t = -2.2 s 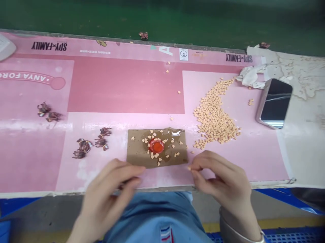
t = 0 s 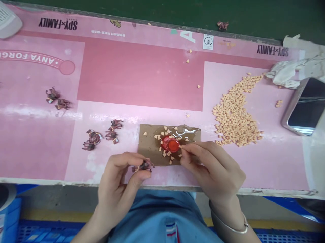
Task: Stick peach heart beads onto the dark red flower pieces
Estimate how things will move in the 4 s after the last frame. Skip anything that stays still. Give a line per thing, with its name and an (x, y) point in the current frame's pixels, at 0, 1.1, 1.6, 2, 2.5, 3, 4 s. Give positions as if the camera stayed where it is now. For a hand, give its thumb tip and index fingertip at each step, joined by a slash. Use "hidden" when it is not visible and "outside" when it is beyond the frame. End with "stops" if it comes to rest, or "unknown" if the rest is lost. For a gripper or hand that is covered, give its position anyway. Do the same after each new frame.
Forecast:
dark red flower piece: (145, 165) (166, 167) (122, 85) (125, 7) outside stops
peach heart bead: (181, 146) (167, 166) hidden hidden hidden hidden hidden
peach heart bead: hidden hidden hidden hidden hidden (183, 190) (179, 146)
left hand: (144, 168)/(141, 160) (155, 166)/(171, 156) (112, 79)/(108, 70) outside/(123, 2) (227, 174)/(212, 190) (194, 193)/(183, 199) (111, 144)/(117, 134)
right hand: (187, 146)/(179, 151) (177, 179)/(163, 169) (207, 146)/(205, 148) (219, 151)/(210, 151) (224, 166)/(225, 185) (187, 178)/(186, 193) (186, 145)/(179, 149)

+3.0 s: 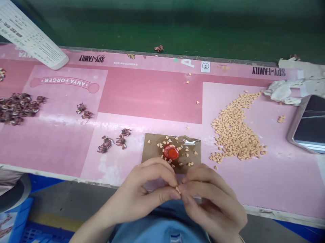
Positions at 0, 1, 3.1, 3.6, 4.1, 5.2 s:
dark red flower piece: (121, 142) (123, 145) (131, 64) (165, 47) stops
dark red flower piece: (87, 115) (87, 115) (87, 115) (87, 115) (87, 127) hidden
peach heart bead: (178, 190) (179, 154) hidden hidden hidden hidden
left hand: (186, 192)/(178, 198) (121, 148)/(126, 140) (128, 59)/(132, 60) (113, 40)/(108, 42) (85, 121)/(90, 118) (80, 159)/(98, 161)
right hand: (182, 181)/(179, 192) (185, 153)/(178, 157) (229, 162)/(229, 154) unknown

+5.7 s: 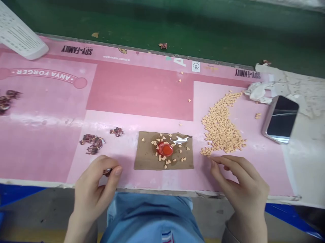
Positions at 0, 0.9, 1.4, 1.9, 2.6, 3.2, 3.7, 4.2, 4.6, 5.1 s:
dark red flower piece: (108, 171) (136, 185) (162, 184) (152, 176) (140, 165) (143, 167) (149, 165) (159, 167) (163, 164) (160, 150)
peach heart bead: hidden hidden (177, 192) (171, 180) (191, 141) (189, 141) (189, 141) (171, 177) (166, 173) hidden
left hand: (117, 162)/(120, 170) (141, 173)/(145, 186) (181, 184)/(174, 200) (164, 178)/(169, 184) (138, 166)/(148, 151) (135, 166)/(149, 162) (146, 171)/(151, 164) (159, 186)/(158, 168) (167, 183)/(163, 167) (154, 155)/(155, 150)
right hand: (212, 158)/(210, 161) (209, 156)/(208, 162) (179, 191)/(175, 202) (176, 174)/(172, 183) (196, 141)/(192, 146) (194, 141)/(190, 145) (194, 142)/(191, 144) (174, 167)/(172, 180) (172, 174)/(165, 174) (202, 159)/(194, 148)

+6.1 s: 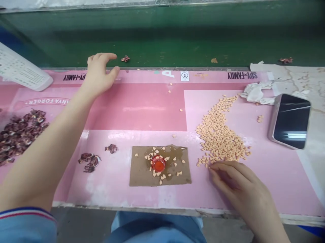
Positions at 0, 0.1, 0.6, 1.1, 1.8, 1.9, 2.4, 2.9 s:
dark red flower piece: (112, 148) (112, 148) (112, 148) (112, 148) (110, 159) (110, 161) (132, 217) (134, 206)
peach heart bead: hidden hidden (148, 211) (151, 200) (165, 168) (165, 168) (150, 214) (142, 207)
left hand: (126, 73)/(117, 64) (125, 88)/(123, 85) (148, 206)/(150, 212) (143, 194)/(150, 199) (114, 154)/(118, 150) (115, 160)/(116, 153) outside/(129, 194) (145, 226)/(132, 202)
right hand: (214, 169)/(212, 170) (214, 169)/(213, 172) (157, 200)/(149, 213) (158, 191)/(155, 203) (171, 166)/(166, 172) (172, 166)/(166, 172) (158, 199)/(154, 220) (150, 211)/(141, 208)

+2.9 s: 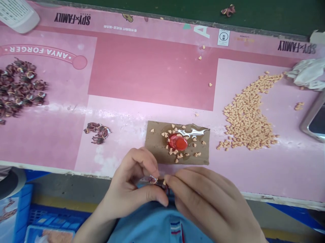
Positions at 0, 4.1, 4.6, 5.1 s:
dark red flower piece: (158, 182) hidden (229, 40) hidden
left hand: (174, 203)/(154, 178) (216, 20)/(217, 6) (234, 48)/(234, 49) (197, 148)/(192, 154)

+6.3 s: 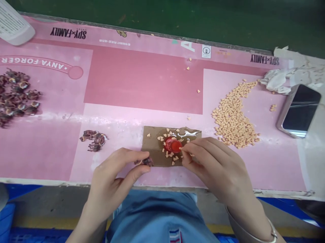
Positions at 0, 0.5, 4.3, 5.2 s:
dark red flower piece: (145, 161) (154, 171) outside outside
dark red flower piece: (96, 145) (96, 145) (108, 154) (156, 183)
left hand: (143, 163)/(147, 156) (147, 161)/(163, 153) (113, 154)/(121, 139) (163, 178)/(165, 174)
right hand: (186, 148)/(181, 152) (185, 153)/(180, 161) (235, 161)/(218, 156) unknown

